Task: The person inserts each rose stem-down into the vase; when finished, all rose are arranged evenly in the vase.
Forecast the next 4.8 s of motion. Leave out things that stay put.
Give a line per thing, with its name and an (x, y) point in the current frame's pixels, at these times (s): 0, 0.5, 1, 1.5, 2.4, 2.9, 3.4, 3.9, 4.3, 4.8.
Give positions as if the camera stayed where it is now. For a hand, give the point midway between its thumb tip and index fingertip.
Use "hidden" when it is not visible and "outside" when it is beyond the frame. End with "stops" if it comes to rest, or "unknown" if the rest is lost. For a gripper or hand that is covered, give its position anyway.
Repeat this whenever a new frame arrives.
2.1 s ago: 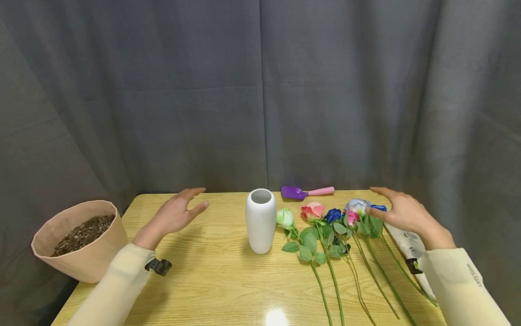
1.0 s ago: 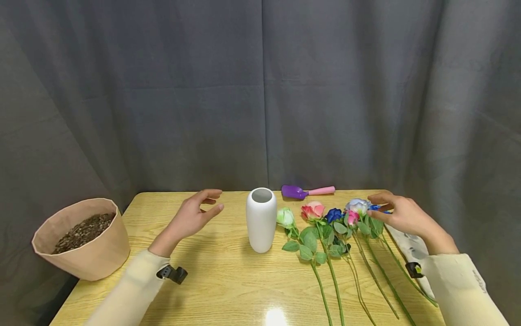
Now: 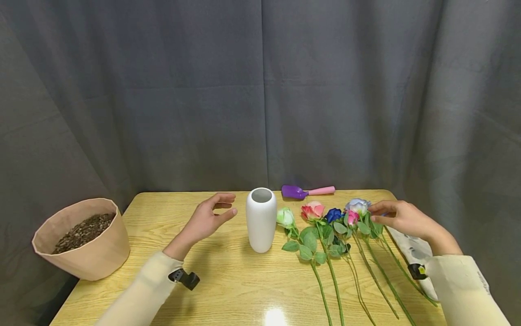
left hand: (239, 201) (244, 200) (249, 201) (252, 202) stops
right hand: (364, 212) (367, 217) (370, 222) (373, 227) (378, 232) (381, 235) (382, 238) stops

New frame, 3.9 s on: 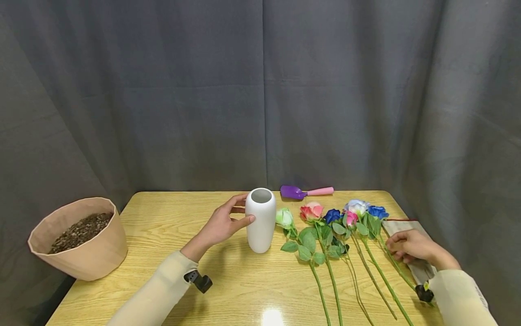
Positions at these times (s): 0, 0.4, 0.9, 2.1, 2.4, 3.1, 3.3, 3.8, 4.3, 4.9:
bright blue rose: (377, 213) (377, 213) (377, 212) (383, 200) (381, 193) (385, 182) (385, 178) (392, 169) (390, 162) (389, 156)
right hand: (379, 242) (379, 243) (379, 242) (383, 229) (382, 222) (376, 211) (374, 208) (370, 200) (364, 193) (358, 185)

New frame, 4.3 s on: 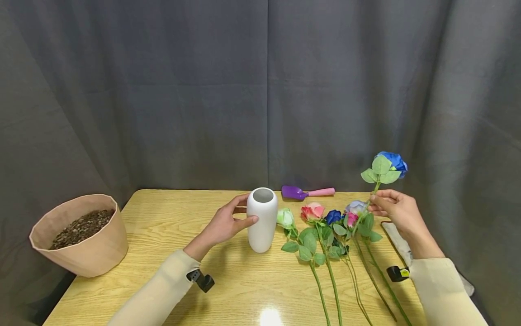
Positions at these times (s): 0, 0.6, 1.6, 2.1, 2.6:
bright blue rose: (392, 164) (392, 158) (386, 156) (382, 156) (379, 155)
right hand: (366, 194) (360, 186) (348, 178) (343, 175) (338, 171)

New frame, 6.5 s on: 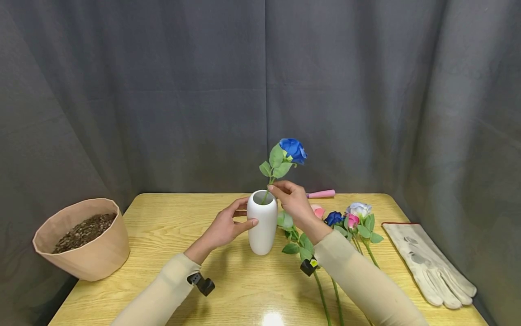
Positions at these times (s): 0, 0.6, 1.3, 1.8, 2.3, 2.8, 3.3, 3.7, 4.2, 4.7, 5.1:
bright blue rose: (291, 151) (275, 168) stops
right hand: (269, 186) (273, 189) (281, 192) (289, 194) (299, 197) (309, 198) (322, 203) (329, 207) (339, 212) (348, 217) (353, 223)

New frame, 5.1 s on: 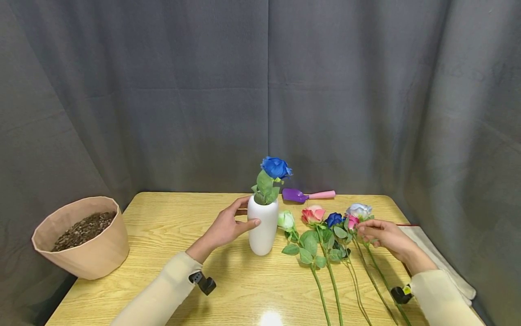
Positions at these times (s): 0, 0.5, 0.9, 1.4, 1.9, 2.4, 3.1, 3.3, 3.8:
right hand: (353, 224) (359, 231) (363, 238) (368, 245) (369, 252) (367, 254) (368, 252) (368, 251) (372, 241)

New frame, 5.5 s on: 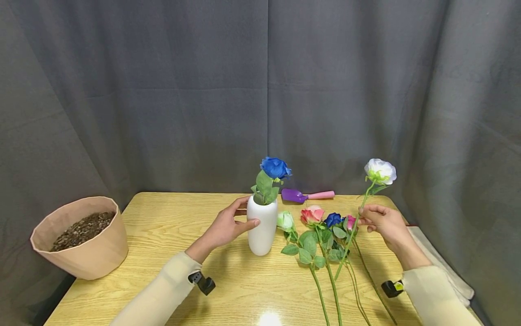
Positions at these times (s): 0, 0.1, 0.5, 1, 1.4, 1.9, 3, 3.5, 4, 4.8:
pale lavender-white rose: (380, 172) (382, 171) (379, 168) (380, 163) (383, 161) (389, 162) (399, 167) (401, 165) (405, 165) (382, 153)
right hand: (354, 207) (353, 206) (349, 202) (346, 194) (341, 189) (342, 184) (341, 176) (341, 174) (343, 173) (323, 173)

